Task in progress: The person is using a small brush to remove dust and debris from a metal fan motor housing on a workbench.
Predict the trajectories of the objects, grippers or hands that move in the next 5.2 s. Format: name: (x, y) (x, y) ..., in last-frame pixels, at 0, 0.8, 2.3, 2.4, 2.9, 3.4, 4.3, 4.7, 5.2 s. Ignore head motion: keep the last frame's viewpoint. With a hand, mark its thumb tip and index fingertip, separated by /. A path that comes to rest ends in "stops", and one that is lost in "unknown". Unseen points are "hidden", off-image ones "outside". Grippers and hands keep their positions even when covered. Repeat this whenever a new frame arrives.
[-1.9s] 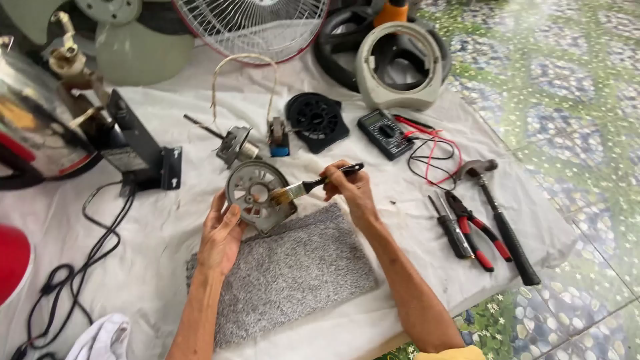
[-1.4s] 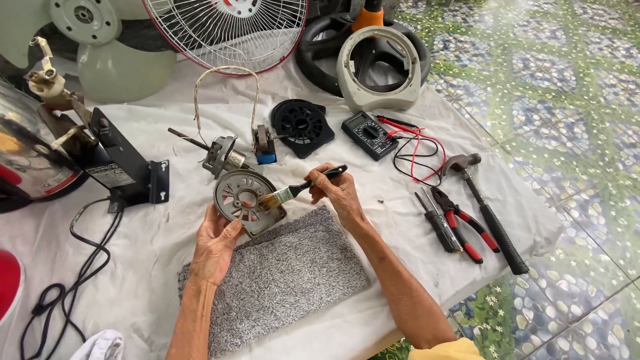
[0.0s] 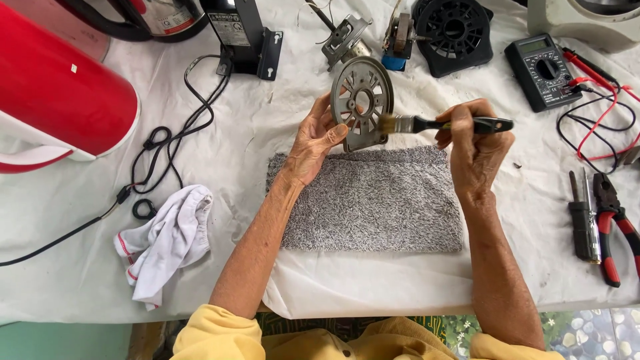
gray metal fan motor housing: (362, 103) (362, 103) (355, 102) (355, 102) (355, 103) (354, 103) (356, 102) (366, 104) (381, 133)
small paintbrush: (440, 124) (437, 130) (429, 136) (428, 136) (428, 137) (431, 132) (428, 131) (419, 128) (438, 114)
left hand: (348, 123)/(342, 86) (347, 128)/(342, 90) (339, 119)/(336, 92) (339, 118)/(336, 91) (339, 119)/(336, 93) (339, 118)/(335, 90) (340, 121)/(335, 91) (343, 123)/(344, 91) (347, 134)/(358, 110)
right hand: (460, 106)/(441, 117) (455, 111)/(439, 124) (443, 117)/(427, 132) (441, 117)/(427, 131) (441, 117)/(427, 132) (445, 112)/(430, 129) (443, 116)/(428, 127) (440, 115)/(427, 122) (459, 106)/(446, 107)

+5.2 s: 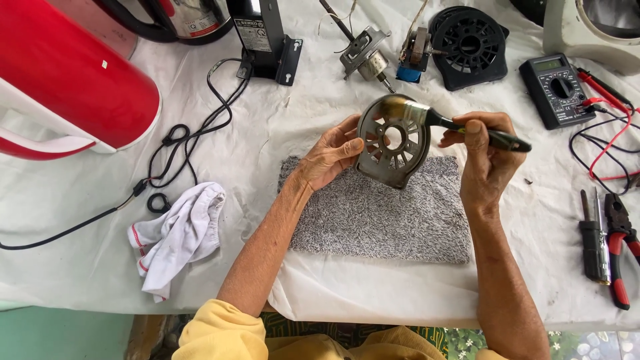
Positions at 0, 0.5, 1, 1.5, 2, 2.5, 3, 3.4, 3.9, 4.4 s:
gray metal fan motor housing: (394, 141) (385, 135) (380, 115) (383, 119) (382, 115) (378, 116) (372, 112) (372, 109) (378, 115) (396, 136)
small paintbrush: (452, 125) (414, 136) (445, 127) (435, 122) (432, 136) (426, 136) (447, 124) (426, 140) (478, 102) (462, 128)
left hand: (361, 140)/(372, 118) (355, 127)/(369, 110) (354, 128)/(358, 101) (359, 131)/(363, 99) (353, 129)/(360, 103) (351, 127)/(356, 101) (344, 123)/(345, 102) (350, 123)/(351, 94) (338, 123)/(346, 99) (352, 144)/(369, 116)
right hand: (473, 119)/(460, 118) (412, 153)/(413, 142) (453, 125)/(447, 128) (456, 110)/(443, 117) (452, 122)/(440, 130) (435, 140)/(432, 134) (446, 130)/(449, 124) (438, 128)/(427, 132) (479, 111)/(473, 105) (445, 126)/(437, 120)

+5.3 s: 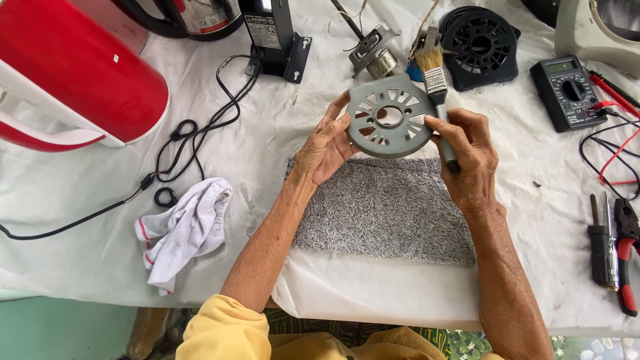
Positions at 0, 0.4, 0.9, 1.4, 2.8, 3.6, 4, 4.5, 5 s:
gray metal fan motor housing: (390, 117) (384, 115) (388, 119) (388, 115) (394, 127) (391, 121) (386, 114) (378, 103) (378, 104)
small paintbrush: (441, 110) (446, 109) (460, 119) (452, 132) (461, 118) (454, 115) (454, 119) (443, 137) (447, 139)
left hand: (345, 118)/(353, 92) (349, 120)/(350, 89) (361, 127)/(360, 94) (366, 129)/(363, 94) (370, 133)/(369, 97) (365, 128)/(364, 95) (363, 123)/(359, 92) (361, 120)/(351, 85) (361, 124)/(352, 89)
right hand: (436, 132)/(427, 117) (447, 124)/(445, 110) (470, 122)/(462, 116) (464, 122)/(449, 131) (489, 118)/(474, 111) (456, 119)/(453, 114) (456, 118)/(451, 116) (456, 126)/(438, 131) (461, 125)/(443, 137)

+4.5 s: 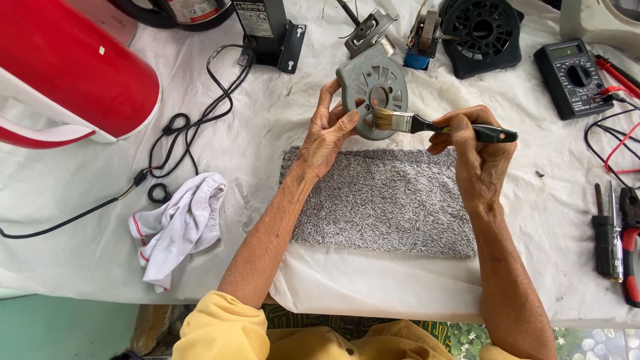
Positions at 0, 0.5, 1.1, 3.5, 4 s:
gray metal fan motor housing: (374, 93) (375, 94) (387, 119) (383, 112) (379, 110)
small paintbrush: (442, 127) (446, 129) (431, 119) (432, 155) (432, 155)
left hand: (357, 111)/(346, 74) (357, 115)/(347, 79) (362, 118)/(367, 90) (354, 118)/(357, 87) (353, 117)/(355, 85)
right hand: (455, 116)/(436, 121) (460, 114)/(442, 128) (442, 119)/(429, 117) unknown

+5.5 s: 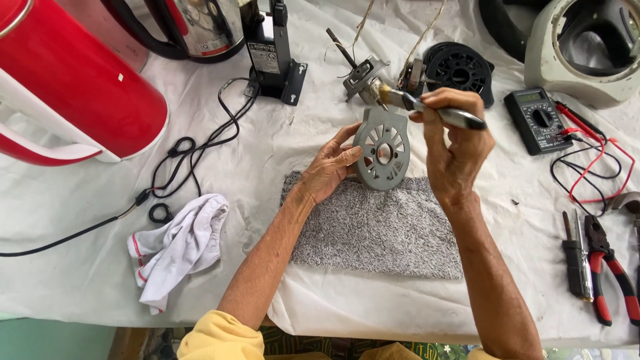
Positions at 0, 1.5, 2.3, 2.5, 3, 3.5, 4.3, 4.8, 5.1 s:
gray metal fan motor housing: (382, 149) (379, 131) (374, 128) (373, 127) (375, 129) (376, 131) (379, 133) (373, 125) (370, 123)
small paintbrush: (429, 108) (456, 123) (455, 124) (450, 132) (460, 135) (448, 137) (449, 133) (454, 139) (448, 143)
left hand: (360, 147)/(367, 122) (353, 142)/(354, 112) (349, 137)/(348, 109) (348, 136)/(346, 108) (353, 139)/(350, 111) (354, 140)/(354, 112) (359, 145)/(357, 115) (352, 140)/(347, 110) (349, 137)/(344, 109)
right hand: (429, 105)/(429, 101) (496, 124)/(479, 122) (488, 124)/(472, 122) (477, 125)/(462, 130) (488, 125)/(470, 130) (473, 128)/(456, 135) (479, 127)/(465, 132) (485, 128)/(466, 136) (473, 132)/(457, 140)

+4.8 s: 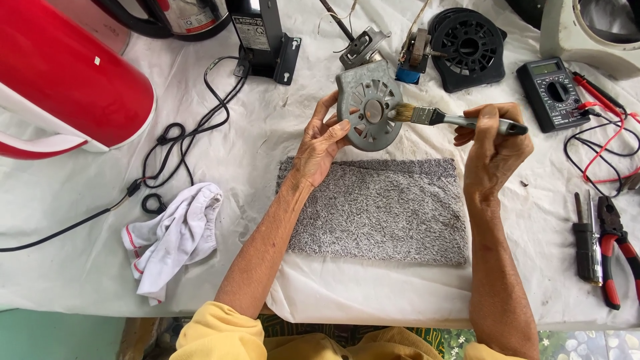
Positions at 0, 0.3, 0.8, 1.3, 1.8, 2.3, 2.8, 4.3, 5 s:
small paintbrush: (458, 120) (450, 124) (448, 122) (446, 130) stops
right hand: (492, 107)/(471, 116) (479, 112)/(460, 121) (480, 110)/(459, 120) (469, 114)/(453, 129) (448, 123)/(445, 127) (446, 126)/(445, 125) (454, 116)/(451, 121) (456, 115)/(449, 122) (449, 119)/(448, 123)

